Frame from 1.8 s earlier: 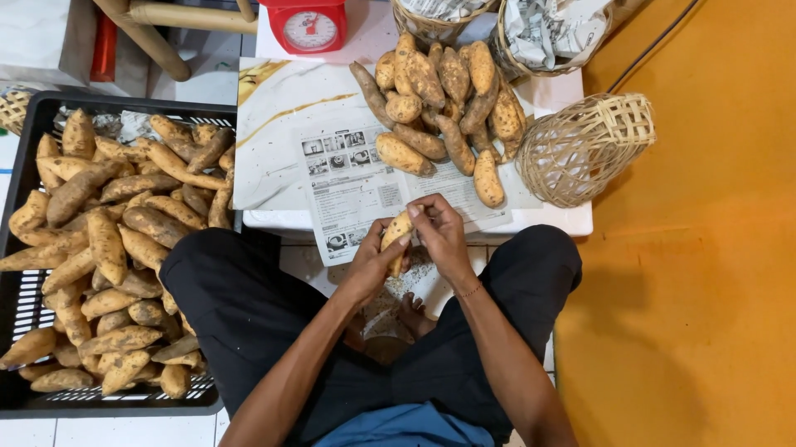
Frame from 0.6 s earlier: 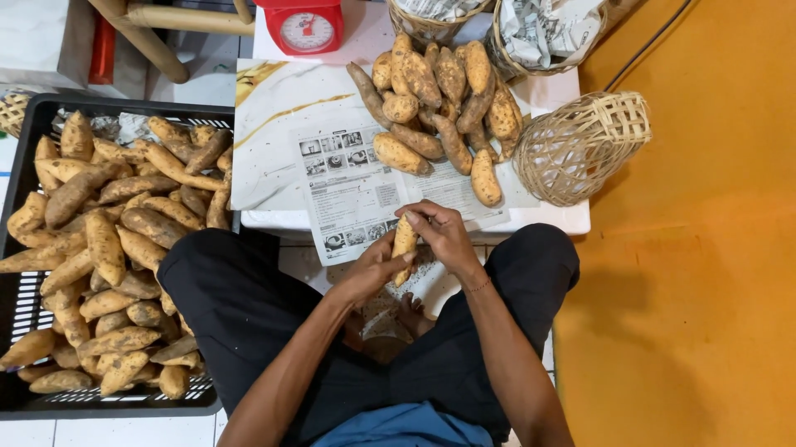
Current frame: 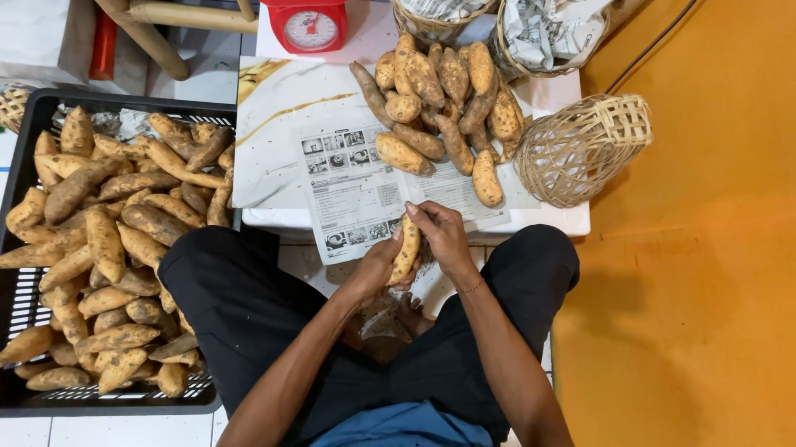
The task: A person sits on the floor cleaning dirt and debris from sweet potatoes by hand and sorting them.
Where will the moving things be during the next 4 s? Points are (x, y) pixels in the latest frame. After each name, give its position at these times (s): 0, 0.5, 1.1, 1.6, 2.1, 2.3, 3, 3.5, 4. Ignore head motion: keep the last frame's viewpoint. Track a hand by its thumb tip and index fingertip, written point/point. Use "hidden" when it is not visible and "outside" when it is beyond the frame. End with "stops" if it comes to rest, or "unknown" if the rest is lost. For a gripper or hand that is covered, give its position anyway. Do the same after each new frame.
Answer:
pale yellow curved sweet potato: (407, 248) (401, 246) (415, 249) (394, 225) (394, 234) (401, 234) (399, 228) (380, 246) (386, 236)
left hand: (401, 225)/(419, 253) (418, 246)/(413, 254) (404, 233)/(424, 250) (380, 214)/(399, 225) (366, 213)/(389, 248) (379, 215)/(398, 240) (383, 217)/(385, 222) (372, 208)/(378, 217) (357, 204)/(375, 212)
right hand: (407, 208)/(406, 220) (399, 219)/(400, 225) (413, 207)/(418, 223) (452, 198)/(435, 209) (395, 233)/(400, 196) (415, 208)/(412, 201) (426, 199)/(424, 203) (377, 269)/(377, 245) (377, 244)/(379, 238)

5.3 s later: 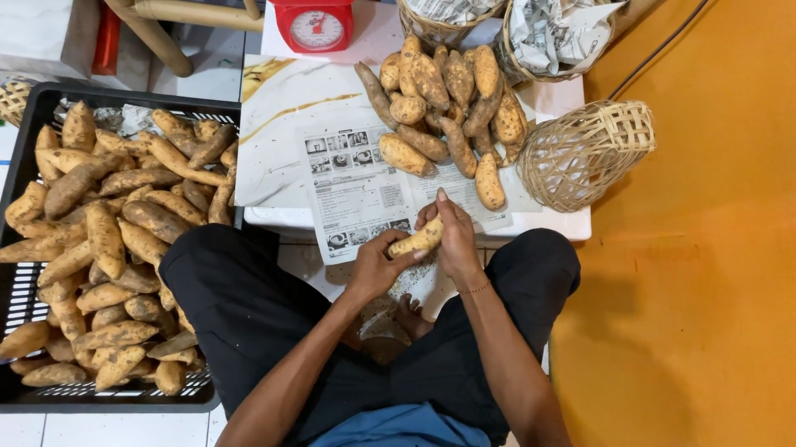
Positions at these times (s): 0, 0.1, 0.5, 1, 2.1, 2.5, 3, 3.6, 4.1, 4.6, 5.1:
pale yellow curved sweet potato: (418, 241) (409, 230) (383, 216) (378, 214) (371, 207) (377, 207) (380, 211) (406, 247) (403, 241) (412, 228) (404, 230)
left hand: (423, 255)/(414, 241) (412, 242)/(400, 225) (368, 210)/(366, 206) (392, 223)/(375, 203) (367, 210)/(370, 195) (379, 217)/(373, 196) (369, 213)/(378, 197) (403, 232)/(412, 233) (394, 232)/(408, 240) (403, 234)/(404, 231) (385, 213)/(405, 262)
right hand: (443, 192)/(430, 216) (440, 192)/(422, 210) (419, 201)/(407, 205) (417, 205)/(413, 225) (397, 222)/(398, 222) (396, 219)/(397, 225) (410, 207)/(409, 211) (417, 202)/(416, 232) (401, 217)/(409, 229) (420, 200)/(416, 209) (434, 205)/(412, 204)

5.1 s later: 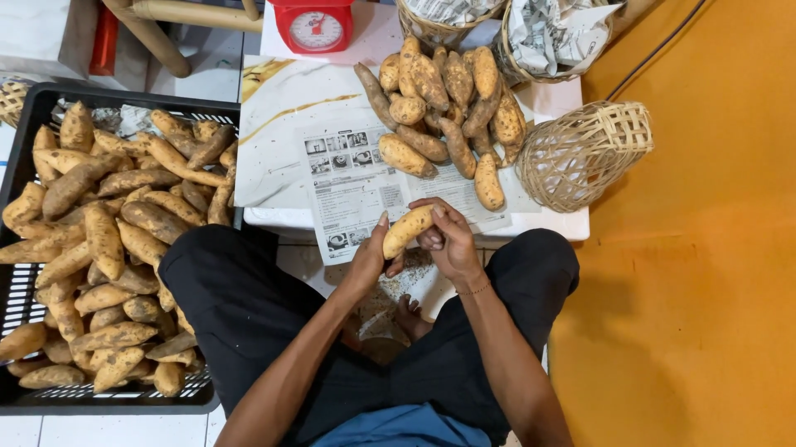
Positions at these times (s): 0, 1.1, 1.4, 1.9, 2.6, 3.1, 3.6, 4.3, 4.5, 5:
pale yellow curved sweet potato: (405, 230) (412, 235) (409, 237) (417, 218) (417, 220) (416, 221) (413, 223) (417, 226) (391, 215) (366, 219)
left hand: (387, 213)/(407, 261) (419, 248)/(420, 238) (404, 222)/(411, 254) (413, 231)/(410, 214) (419, 229)/(414, 232) (421, 241)/(406, 221) (421, 244)/(400, 225) (418, 246)/(417, 232) (412, 239)/(405, 221) (351, 186)/(375, 225)
right hand: (436, 205)/(414, 204) (425, 196)/(414, 222) (417, 199)/(409, 207) (442, 179)/(424, 198) (428, 186)/(415, 187) (443, 180)/(421, 204) (440, 181)/(420, 207) (457, 175)/(441, 188) (463, 171)/(452, 190) (412, 196)/(409, 209)

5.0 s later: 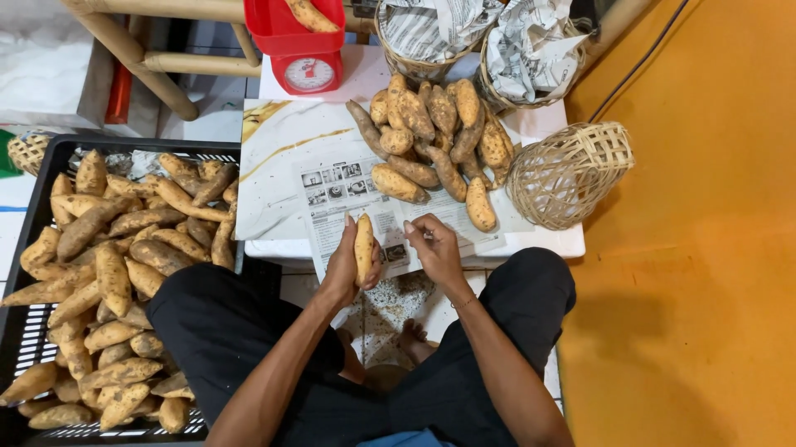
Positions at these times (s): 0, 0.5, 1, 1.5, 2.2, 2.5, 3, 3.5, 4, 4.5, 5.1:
pale yellow curved sweet potato: (363, 248) (363, 248) (350, 259) (370, 234) (384, 252) (399, 269) (398, 250) (399, 250) (407, 260) (390, 221) (401, 242)
left hand: (348, 217)/(373, 254) (346, 222)/(351, 218) (323, 205)/(329, 231) (373, 228)/(377, 229) (368, 230)/(389, 257) (397, 247)/(405, 275) (382, 249)/(393, 273) (384, 248)/(399, 260) (379, 239)/(391, 279) (371, 225)/(379, 223) (399, 252)/(400, 243)
right hand: (408, 224)/(406, 237) (377, 256)/(377, 234) (361, 274)/(362, 271) (375, 259)/(382, 254) (374, 250)/(388, 228) (413, 222)/(414, 246) (385, 240)/(399, 230) (390, 236)/(393, 223) (424, 213)/(415, 239) (412, 217)/(411, 231) (412, 221)/(415, 247)

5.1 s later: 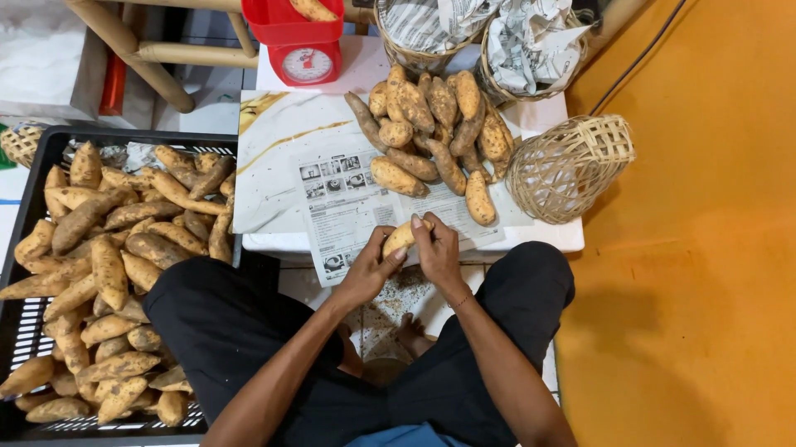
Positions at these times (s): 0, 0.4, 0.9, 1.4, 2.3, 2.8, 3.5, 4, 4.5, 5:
pale yellow curved sweet potato: (403, 237) (402, 236) (388, 223) (346, 74) outside outside (321, 1) stops
brown dirt-covered sweet potato: (448, 165) (448, 165) (448, 165) (448, 165) (448, 165) (448, 165) (448, 165) (446, 165) (449, 168) (409, 204)
left hand: (401, 247)/(403, 239) (397, 239)/(400, 232) (370, 217)/(385, 215) (327, 216)/(319, 184) (352, 219)/(356, 204) (353, 223)/(358, 211) (339, 221)/(348, 207) (369, 251)/(379, 241) (376, 253)/(382, 244) (379, 234)/(401, 229)
right hand: (414, 216)/(417, 242) (429, 209)/(435, 238) (394, 238)/(387, 210) (352, 97)/(375, 80) outside outside (491, 115)/(491, 121) (443, 182)/(452, 165) (444, 167)/(448, 158) (421, 226)/(434, 223)

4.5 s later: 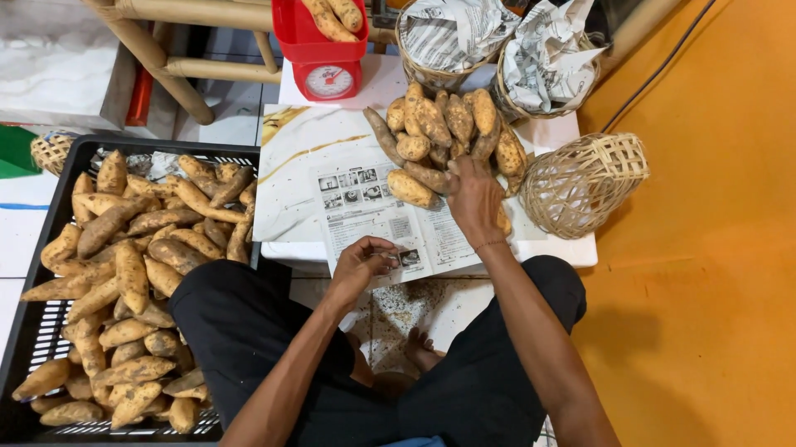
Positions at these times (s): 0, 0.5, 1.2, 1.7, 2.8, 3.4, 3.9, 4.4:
brown dirt-covered sweet potato: (459, 175) (420, 208) (400, 243) (403, 243) (412, 252) (411, 250) (412, 253) (406, 247)
left hand: (386, 257)/(392, 248) (392, 236)/(412, 233) (383, 236)/(402, 266) (379, 241)/(398, 253) (410, 278)/(406, 258) (401, 270)/(397, 258) (422, 272)/(407, 264) (391, 246)/(411, 273)
right hand: (454, 175)/(458, 165) (433, 229)/(445, 227) (390, 232)/(405, 209) (389, 232)/(402, 221) (435, 212)/(412, 236) (433, 215)/(415, 234) (432, 217)/(423, 235) (392, 238)/(403, 227)

